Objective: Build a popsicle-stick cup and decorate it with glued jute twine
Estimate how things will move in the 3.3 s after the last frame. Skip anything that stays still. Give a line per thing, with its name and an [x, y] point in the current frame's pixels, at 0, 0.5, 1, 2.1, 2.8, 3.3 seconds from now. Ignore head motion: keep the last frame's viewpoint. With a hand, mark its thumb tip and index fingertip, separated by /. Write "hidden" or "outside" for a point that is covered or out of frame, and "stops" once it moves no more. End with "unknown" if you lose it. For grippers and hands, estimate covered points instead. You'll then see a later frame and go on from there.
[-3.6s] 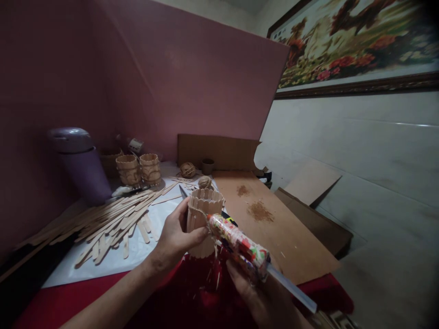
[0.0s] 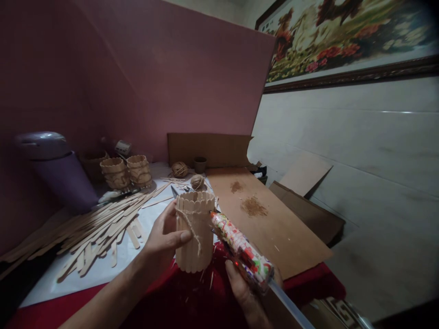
left hand: [194, 233]/[198, 201] [189, 231]/[197, 193] [185, 227]/[195, 197] stops

